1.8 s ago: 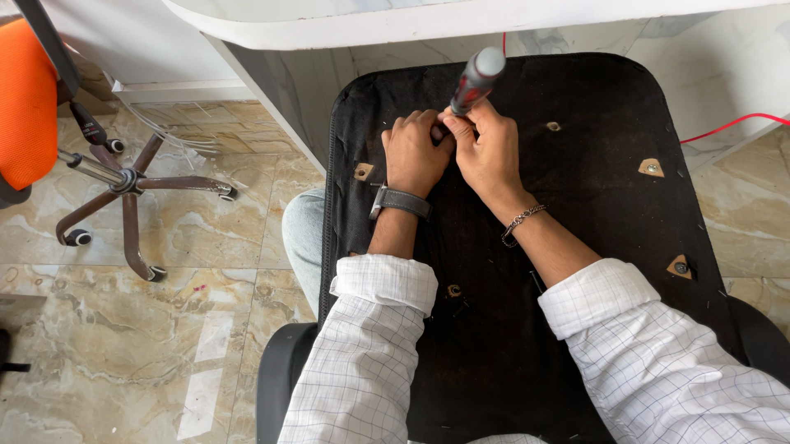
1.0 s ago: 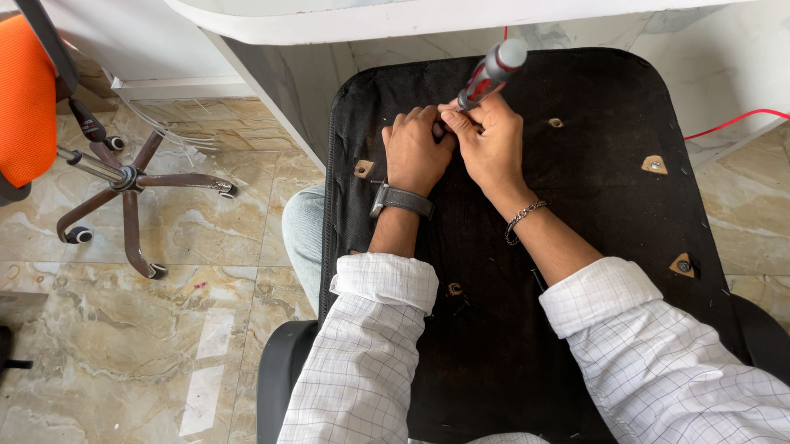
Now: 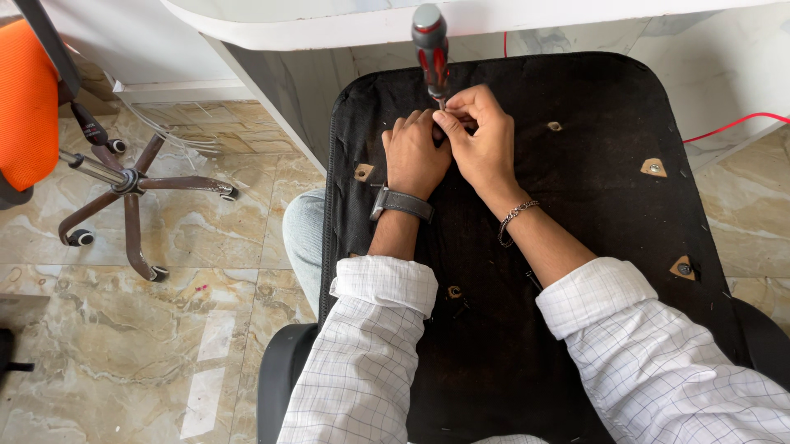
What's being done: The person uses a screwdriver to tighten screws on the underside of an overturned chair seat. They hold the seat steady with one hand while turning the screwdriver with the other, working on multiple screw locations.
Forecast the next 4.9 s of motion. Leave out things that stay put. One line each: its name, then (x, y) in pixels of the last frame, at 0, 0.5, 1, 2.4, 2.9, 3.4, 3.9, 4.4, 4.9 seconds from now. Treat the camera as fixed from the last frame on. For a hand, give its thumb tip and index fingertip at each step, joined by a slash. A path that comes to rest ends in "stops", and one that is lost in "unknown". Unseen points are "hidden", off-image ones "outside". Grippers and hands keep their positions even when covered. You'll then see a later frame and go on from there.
red and grey screwdriver: (434, 68) (444, 65) (455, 64) (438, 61) (408, 79) (441, 63) (486, 65) (481, 76) (475, 79)
left hand: (447, 133)/(440, 122) (445, 131)/(439, 127) (448, 130)/(441, 127) (446, 129)/(442, 111) (439, 130)/(440, 118) (449, 125)/(448, 102) (456, 128)/(453, 109) (449, 133)/(449, 119) (449, 129)/(445, 125)

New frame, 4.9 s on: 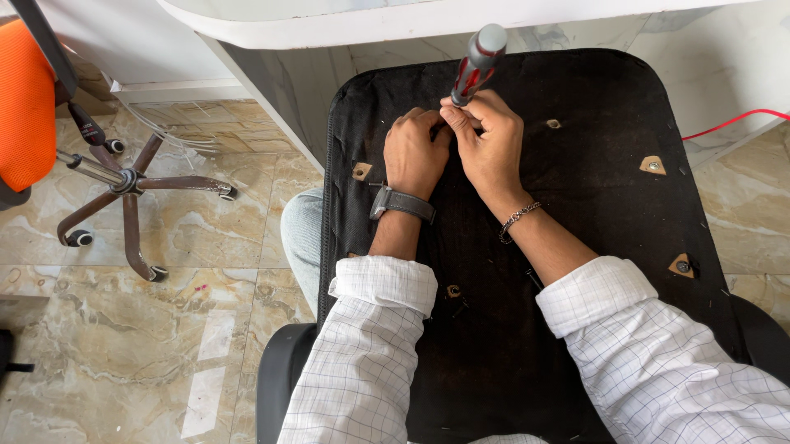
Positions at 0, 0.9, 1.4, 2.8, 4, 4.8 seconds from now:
red and grey screwdriver: (472, 74) (433, 80) (467, 78) (474, 69) (448, 88) (446, 84)
left hand: (446, 125)/(442, 121) (441, 120)/(442, 120) (450, 119)/(447, 116) (452, 119)/(447, 115) (444, 123)/(446, 119) (447, 120)/(446, 103)

